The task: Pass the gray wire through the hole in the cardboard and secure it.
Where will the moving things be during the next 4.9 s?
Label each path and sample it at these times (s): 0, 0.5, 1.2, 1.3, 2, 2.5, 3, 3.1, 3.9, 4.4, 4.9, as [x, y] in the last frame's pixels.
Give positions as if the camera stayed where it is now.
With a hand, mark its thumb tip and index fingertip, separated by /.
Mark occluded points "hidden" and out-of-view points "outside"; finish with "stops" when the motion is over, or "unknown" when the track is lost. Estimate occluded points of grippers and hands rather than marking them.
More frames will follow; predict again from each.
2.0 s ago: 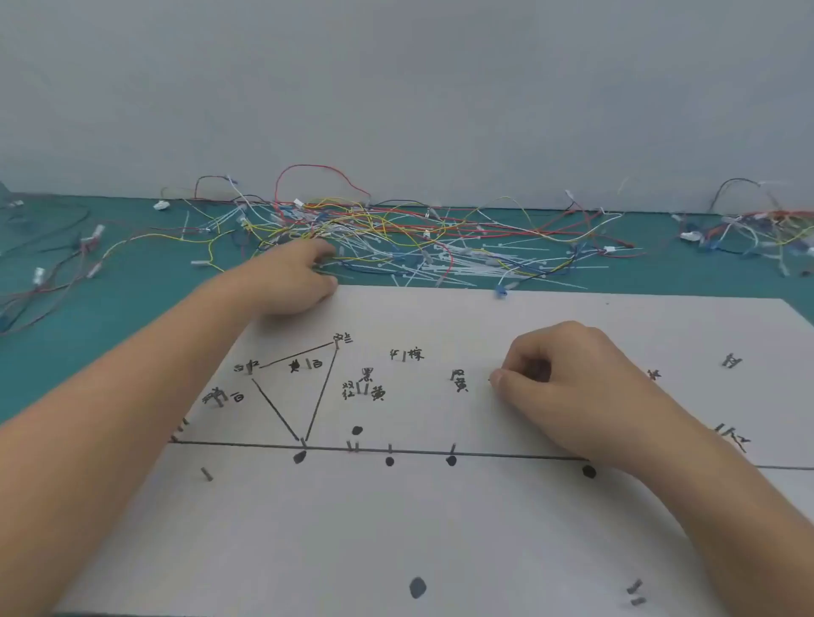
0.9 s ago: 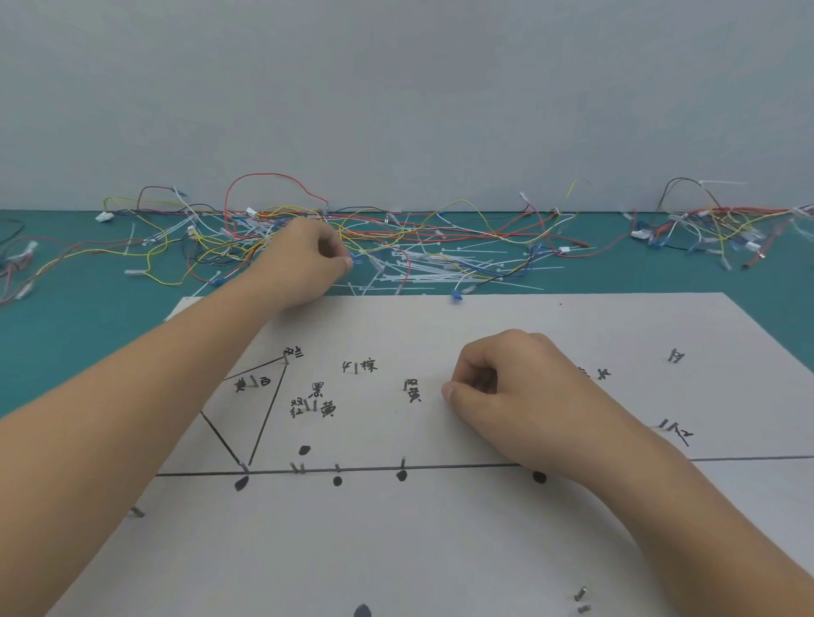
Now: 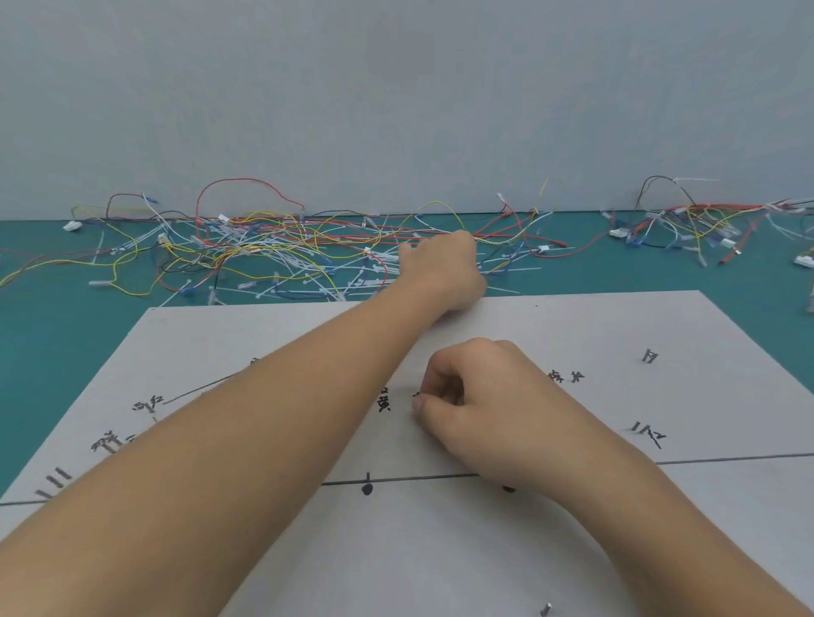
dark gray wire with clear terminals: hidden [325, 256] [273, 529] [263, 516] [374, 494] [352, 536] [366, 530] [358, 530] [363, 545] [352, 570] [374, 530]
left hand: [462, 271]/[463, 263] [339, 325]/[323, 348] [282, 566]/[287, 551] [273, 546]/[274, 529] [383, 507]/[383, 523] [372, 568]/[368, 550] [376, 572]/[371, 584] [369, 569]/[364, 564] outside/[376, 581] outside/[376, 574] [315, 527]/[318, 489]
right hand: [421, 391]/[435, 410] [401, 365]/[401, 358] [352, 441]/[304, 439] [362, 432]/[321, 429] [450, 458]/[465, 467] [344, 411]/[334, 365] [379, 406]/[350, 382] [378, 404]/[344, 379] [365, 399]/[350, 414] [374, 420]/[337, 399] [372, 424]/[346, 394]

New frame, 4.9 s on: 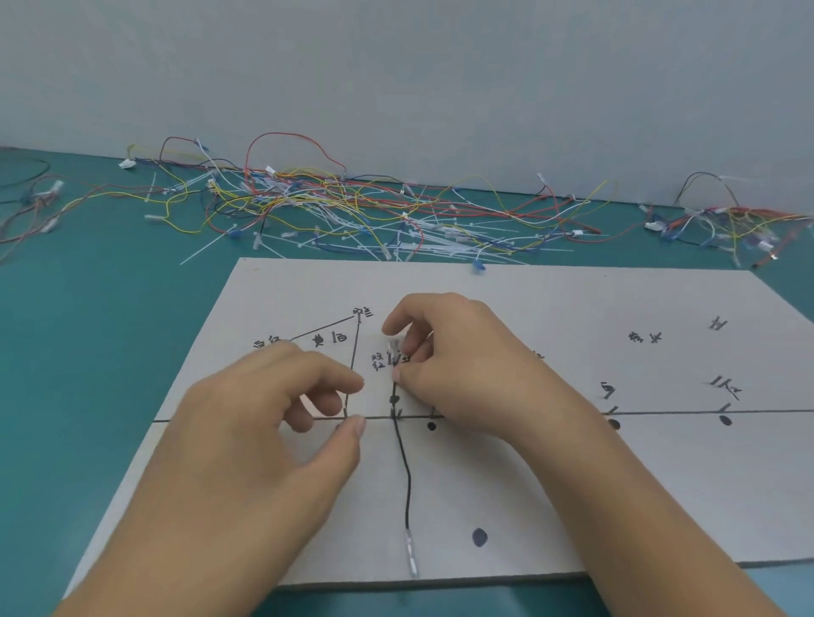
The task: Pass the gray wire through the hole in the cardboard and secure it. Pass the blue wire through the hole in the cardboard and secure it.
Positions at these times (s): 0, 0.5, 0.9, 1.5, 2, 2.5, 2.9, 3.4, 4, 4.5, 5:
dark gray wire with clear terminals: [402, 450] [407, 451] [396, 429] [380, 426] [364, 424] stops
left hand: [359, 430]/[364, 398] [350, 408]/[367, 418] [356, 381]/[362, 383] [429, 524]/[383, 477] [308, 515]/[332, 464] [337, 539]/[344, 454] [326, 527]/[350, 453] [340, 520]/[350, 423] [392, 282]/[390, 286] [383, 293]/[393, 296] [376, 300]/[395, 300]
right hand: [404, 365]/[382, 335] [399, 395]/[376, 330] [397, 436]/[373, 342] [375, 414]/[369, 355] [437, 348]/[383, 340] [445, 350]/[384, 317] [428, 346]/[383, 327] [422, 349]/[380, 317] [417, 354]/[379, 322] [418, 318]/[396, 294] [527, 240]/[507, 234]

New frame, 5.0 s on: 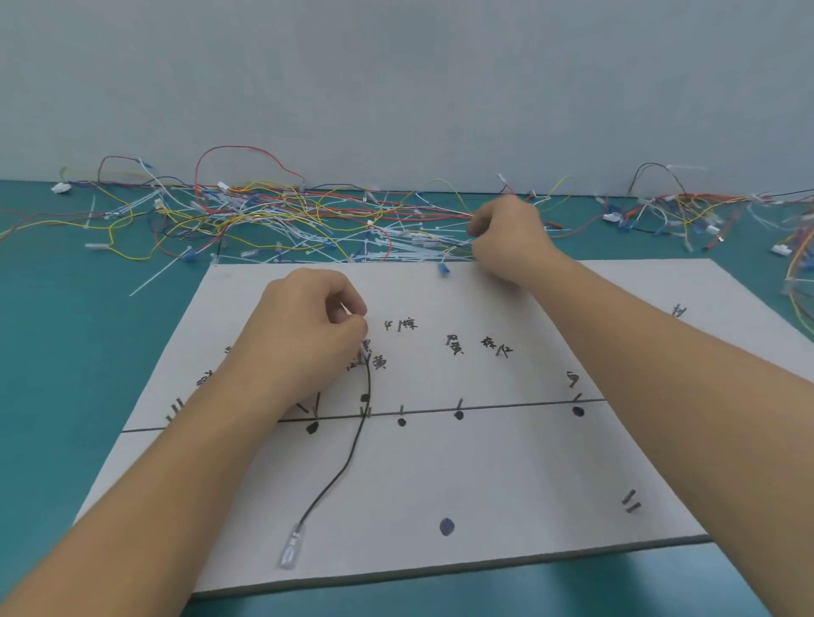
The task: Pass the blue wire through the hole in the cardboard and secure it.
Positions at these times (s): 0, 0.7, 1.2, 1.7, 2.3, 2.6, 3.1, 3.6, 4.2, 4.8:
blue double wire with white connector: hidden hidden [513, 159] [577, 174] [481, 320] [385, 394] [356, 428] [353, 441] [332, 425] [276, 431]
left hand: [348, 318]/[367, 317] [337, 309]/[356, 308] [337, 306]/[354, 305] [338, 306]/[355, 305] [363, 262]/[372, 295] [410, 281]/[426, 301] [431, 354]/[451, 332] [427, 349]/[451, 342] [347, 408]/[348, 392] [290, 451]/[320, 397]
right hand: [493, 242]/[474, 237] [482, 244]/[470, 244] [519, 167]/[508, 159] [589, 182]/[569, 168] [466, 333]/[462, 323] [424, 463]/[394, 453] [410, 535]/[365, 541] [433, 397]/[425, 368] [406, 198]/[430, 209] [339, 288]/[346, 277]

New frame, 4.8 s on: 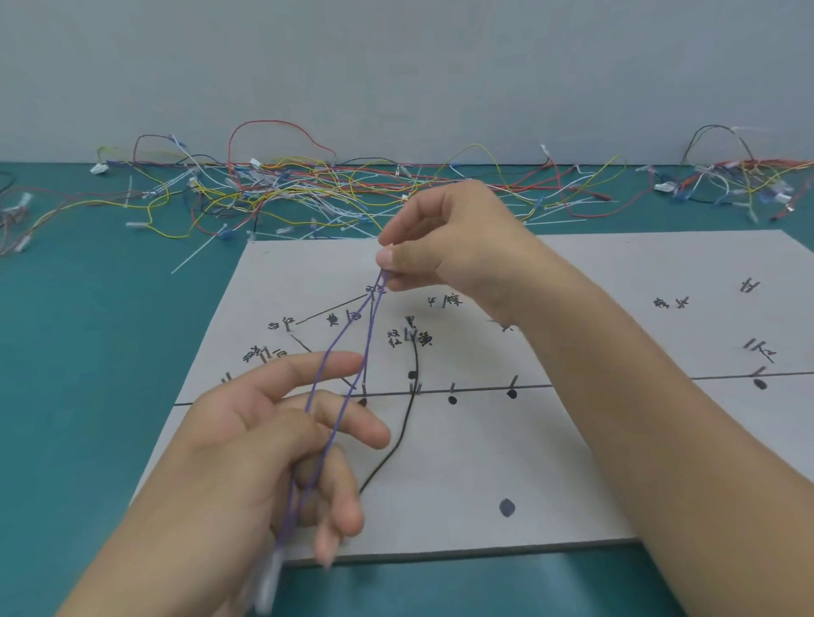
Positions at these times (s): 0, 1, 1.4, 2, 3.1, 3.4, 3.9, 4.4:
blue double wire with white connector: [327, 407] [370, 422] [378, 424] [366, 403] [364, 394] [363, 395] stops
left hand: [346, 427]/[377, 372] [359, 468]/[383, 391] unknown
right hand: [383, 262]/[390, 251] [379, 286]/[372, 286] [354, 327]/[358, 303] [354, 381]/[351, 316] [356, 381]/[357, 324] [356, 380]/[357, 324] [355, 382]/[355, 322] [354, 378]/[339, 297]

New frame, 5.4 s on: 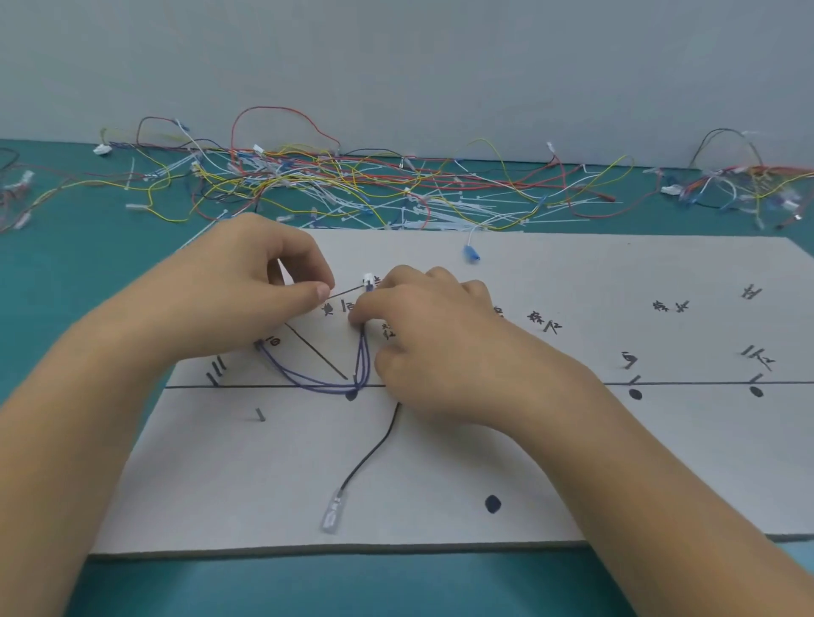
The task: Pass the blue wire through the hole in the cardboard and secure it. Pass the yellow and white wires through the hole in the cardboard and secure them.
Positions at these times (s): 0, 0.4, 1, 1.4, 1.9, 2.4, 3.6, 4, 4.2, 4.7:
yellow and white wire pair with blue terminals: [493, 215] [493, 215] [526, 185] [566, 94] [407, 203] [365, 276] [385, 285] [372, 282] [355, 314] [355, 333]
left hand: [325, 285]/[329, 291] [326, 284]/[330, 290] [318, 278]/[324, 282] [306, 251]/[317, 255] [360, 215]/[399, 242] [363, 226]/[374, 243] [360, 247]/[366, 257] [323, 265]/[336, 273] [308, 283]/[327, 288] [319, 303]/[335, 310]
right hand: [389, 339]/[348, 328] [524, 203]/[478, 197] [542, 176]/[529, 176] [589, 94]/[581, 80] [447, 212]/[447, 212] [396, 290]/[384, 289] [434, 291]/[431, 267] [428, 298]/[418, 294] [394, 320]/[385, 319] [403, 336]/[385, 344]

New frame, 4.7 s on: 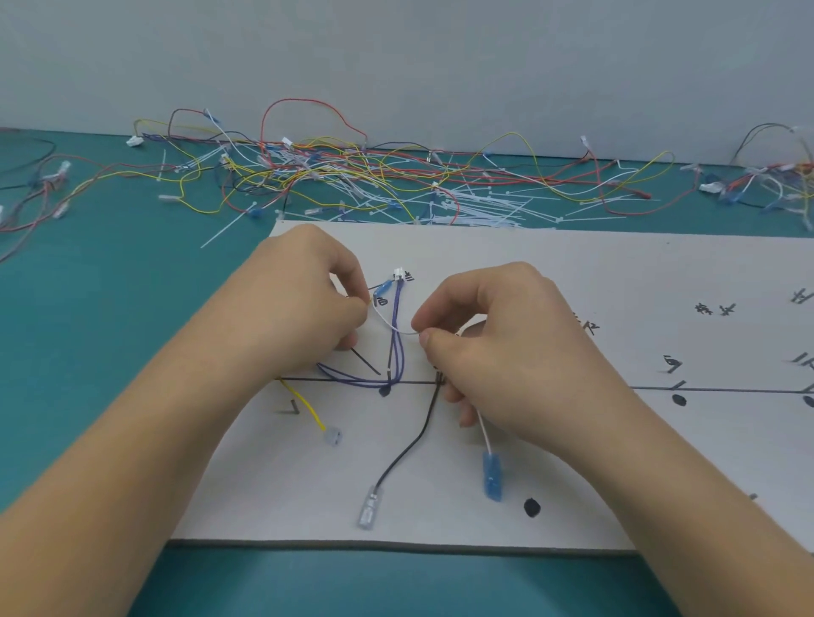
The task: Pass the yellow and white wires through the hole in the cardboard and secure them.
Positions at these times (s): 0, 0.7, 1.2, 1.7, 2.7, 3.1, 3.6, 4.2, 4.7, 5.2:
yellow and white wire pair with blue terminals: [394, 328] [397, 322] [392, 339] [382, 356] [382, 388] [381, 398] [375, 358] [381, 395] [386, 385] [383, 376]
left hand: [351, 297]/[368, 305] [354, 294]/[374, 303] [347, 312]/[360, 333] [362, 342]/[366, 349] [393, 378]/[387, 398] [385, 400]/[390, 405] [399, 442]/[412, 416] [357, 508]/[389, 450] [244, 424]/[272, 385] [288, 333]/[295, 303]
right hand: [438, 332]/[421, 341] [451, 325]/[427, 334] [438, 354]/[417, 368] [398, 368]/[400, 351] [387, 407]/[395, 387] [433, 384]/[383, 358] [384, 380]/[361, 390] [396, 401]/[375, 390] [403, 382]/[374, 366] [405, 375]/[399, 374]

